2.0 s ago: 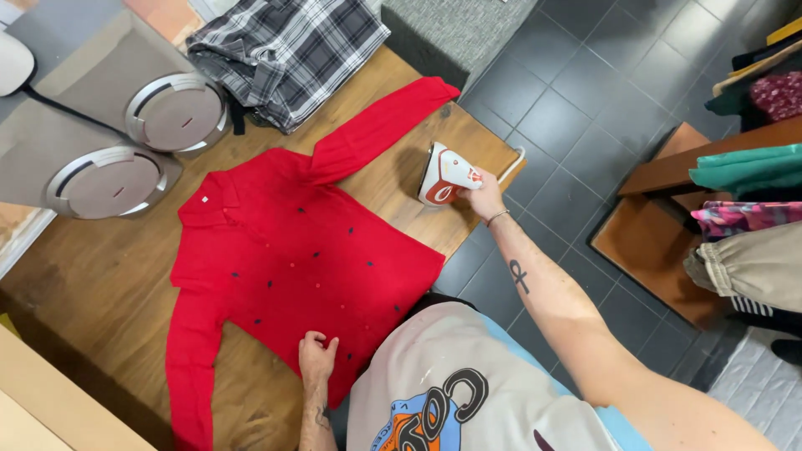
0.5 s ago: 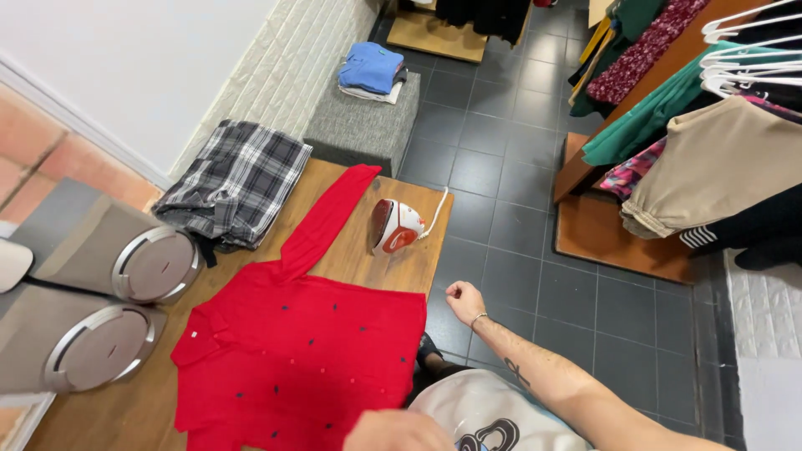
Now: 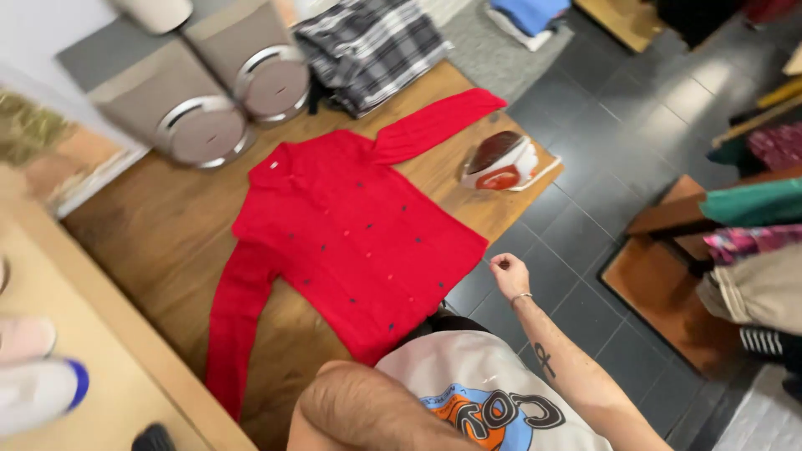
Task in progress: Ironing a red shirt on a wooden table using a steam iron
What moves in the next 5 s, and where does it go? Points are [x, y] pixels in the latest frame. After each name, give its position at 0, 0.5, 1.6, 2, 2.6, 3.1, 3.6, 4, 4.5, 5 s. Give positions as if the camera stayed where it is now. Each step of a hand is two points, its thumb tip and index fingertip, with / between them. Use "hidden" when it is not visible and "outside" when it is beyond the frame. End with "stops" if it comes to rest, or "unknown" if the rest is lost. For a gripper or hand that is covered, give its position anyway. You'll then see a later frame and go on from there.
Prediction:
red long-sleeved shirt: [355, 238] [355, 238] [360, 236] [376, 216] [405, 239] [399, 261] [393, 274] [422, 273] [451, 336] [430, 331]
right hand: [491, 267]/[491, 263] [480, 269]/[480, 265] [386, 256]/[384, 251] [369, 262]/[362, 255] [423, 298]/[423, 299] [446, 305]/[444, 300] [454, 309]/[452, 301] [498, 258]/[489, 257] [542, 277]/[522, 265] [517, 261]/[518, 261]

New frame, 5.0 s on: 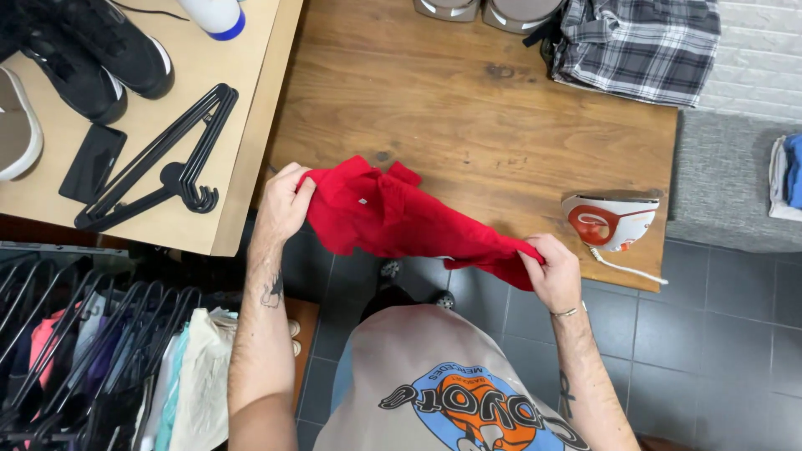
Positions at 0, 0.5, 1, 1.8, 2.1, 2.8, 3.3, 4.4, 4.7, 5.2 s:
red long-sleeved shirt: [411, 223] [411, 208] [433, 171] [457, 147] [454, 161] [455, 158] [450, 141] [427, 158] [433, 154] [445, 137]
left hand: [312, 176]/[322, 183] [329, 129]/[320, 143] [420, 44]/[422, 50] [373, 134]/[371, 132] [366, 127]/[357, 127] [307, 51]/[302, 45] [398, 178]/[397, 151] [450, 248]/[471, 233] [479, 256]/[500, 243] [494, 233]/[502, 221]
right hand: [519, 248]/[519, 248] [514, 195]/[511, 196] [530, 99]/[533, 117] [433, 194]/[461, 167] [431, 199]/[469, 169] [435, 203]/[477, 179] [466, 213]/[489, 193] [510, 217]/[510, 217] [531, 193]/[530, 190] [674, 112]/[660, 119]

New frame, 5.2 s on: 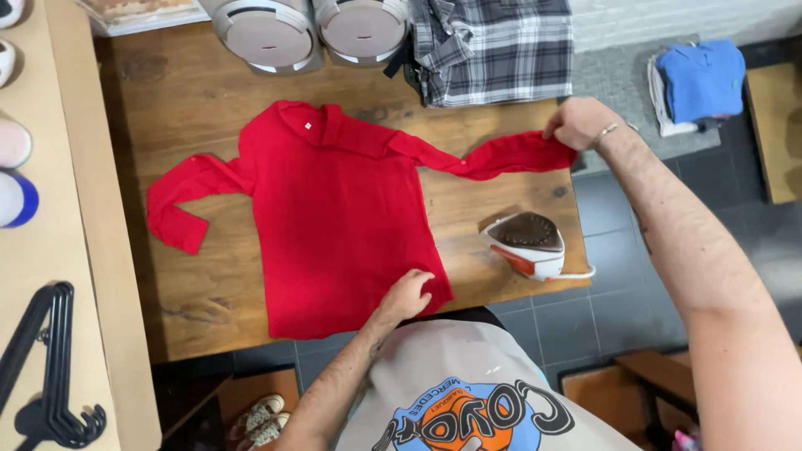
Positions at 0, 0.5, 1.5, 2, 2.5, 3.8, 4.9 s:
red long-sleeved shirt: [341, 219] [343, 221] [339, 203] [343, 194] stops
white and orange steam iron: [525, 246] [525, 246] [525, 246] [525, 246] [525, 246] [525, 246] [354, 146]
left hand: [428, 292]/[432, 273] [340, 148]/[330, 157] [361, 129]/[361, 133] [422, 254]/[416, 251] [410, 257]/[408, 257] [304, 213]/[294, 193] [317, 140]/[318, 118]
right hand: [555, 129]/[545, 135] [565, 154]/[564, 133] [580, 152]/[583, 138] [581, 158]/[595, 153] [579, 245]/[581, 240] [507, 282]/[540, 265] [341, 130]/[359, 119]

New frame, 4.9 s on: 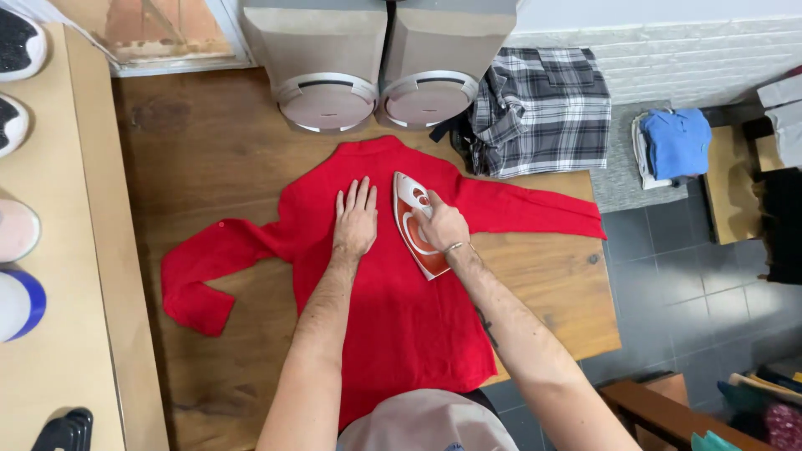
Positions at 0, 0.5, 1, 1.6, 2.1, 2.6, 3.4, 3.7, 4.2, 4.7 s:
white and orange steam iron: [421, 223] [412, 199] [423, 204] [425, 195] [427, 249] [441, 311] [477, 366] [459, 316] [450, 280] [454, 288]
left hand: [373, 211]/[374, 187] [377, 205]/[371, 182] [380, 188]/[379, 162] [382, 185]/[379, 161] [383, 183]/[379, 161] [397, 204]/[382, 160] [405, 245]/[396, 214] [410, 341]/[404, 304] [410, 357]/[407, 307] [411, 358]/[407, 308]
right hand: [413, 209]/[425, 194] [403, 180]/[417, 167] [419, 185]/[435, 179] [420, 180]/[436, 169] [419, 248]/[431, 222] [431, 321]/[441, 290] [470, 386]/[464, 349] [461, 312]/[471, 287] [455, 270]/[468, 259] [458, 277]/[472, 265]

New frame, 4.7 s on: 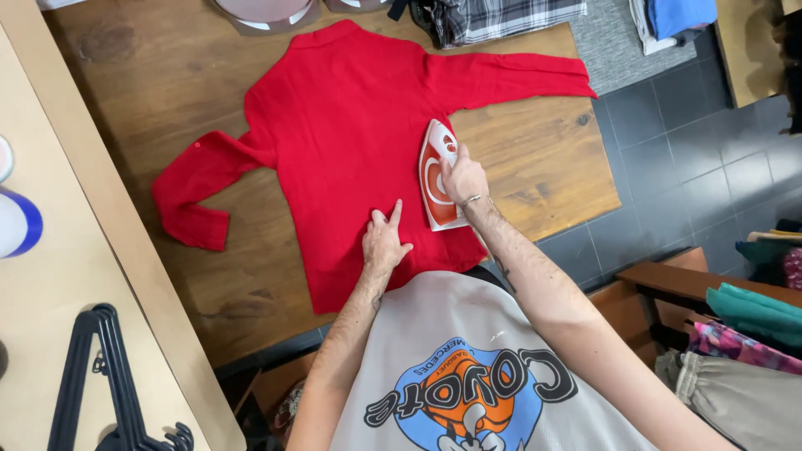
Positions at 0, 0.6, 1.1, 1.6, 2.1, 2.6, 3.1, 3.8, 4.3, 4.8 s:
red long-sleeved shirt: [363, 157] [363, 157] [363, 157] [363, 157] [363, 157] [354, 163] [363, 169] [379, 163] stops
white and orange steam iron: [442, 174] [441, 202] [451, 230] [474, 256] [508, 258] [714, 230] [466, 194] [322, 166] [303, 110] [298, 108]
left hand: [411, 247]/[398, 201] [410, 256]/[400, 231] [405, 273]/[403, 258] [379, 264]/[375, 252] [333, 284]/[328, 279] [319, 279]/[297, 282] [300, 275]/[306, 290] [292, 180]/[285, 150] [283, 176]/[277, 145] [278, 175]/[268, 145]
right hand: [442, 159]/[456, 147] [439, 203]/[440, 174] [447, 238]/[442, 207] [473, 272]/[458, 245] [514, 264]/[516, 244] [681, 236]/[686, 221] [480, 199]/[486, 173] [316, 157]/[331, 135] [298, 100]/[314, 79] [291, 97]/[303, 72]

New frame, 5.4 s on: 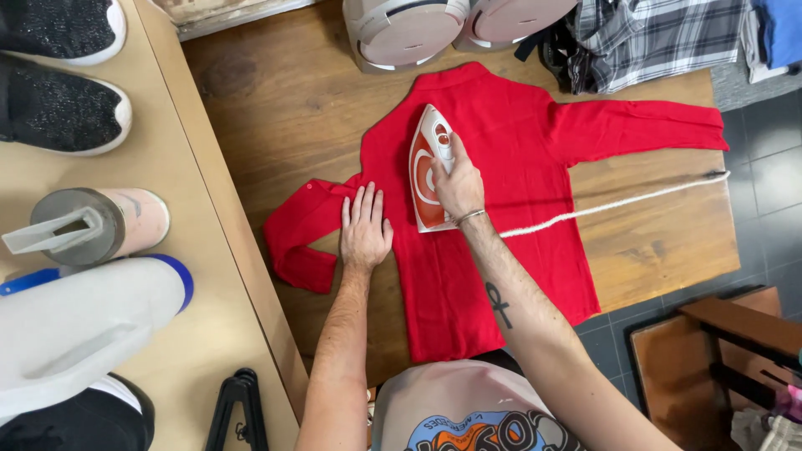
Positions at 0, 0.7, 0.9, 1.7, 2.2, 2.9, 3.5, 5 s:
white and orange steam iron: [434, 168] [427, 150] [437, 176] [435, 255] [446, 281] [479, 350] [483, 286] [457, 205]
left hand: [388, 220]/[382, 190] [389, 220]/[382, 189] [388, 220]/[382, 187] [384, 217]/[383, 184] [387, 217]/[385, 188] [394, 236]/[389, 213] [453, 350]/[444, 329] [439, 329]/[439, 324]
right hand: [432, 160]/[450, 133] [426, 143]/[440, 114] [434, 173]/[445, 141] [440, 265]/[437, 229] [451, 299]/[444, 266] [476, 378]/[452, 348] [477, 291]/[482, 262] [460, 197]/[475, 177]

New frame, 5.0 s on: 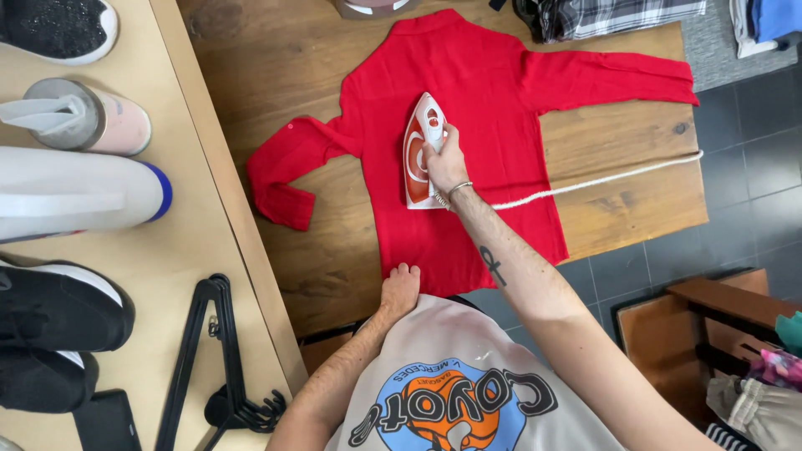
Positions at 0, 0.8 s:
white and orange steam iron: [426, 152] [431, 177]
right hand: [428, 142]/[443, 125] [430, 173]/[445, 152]

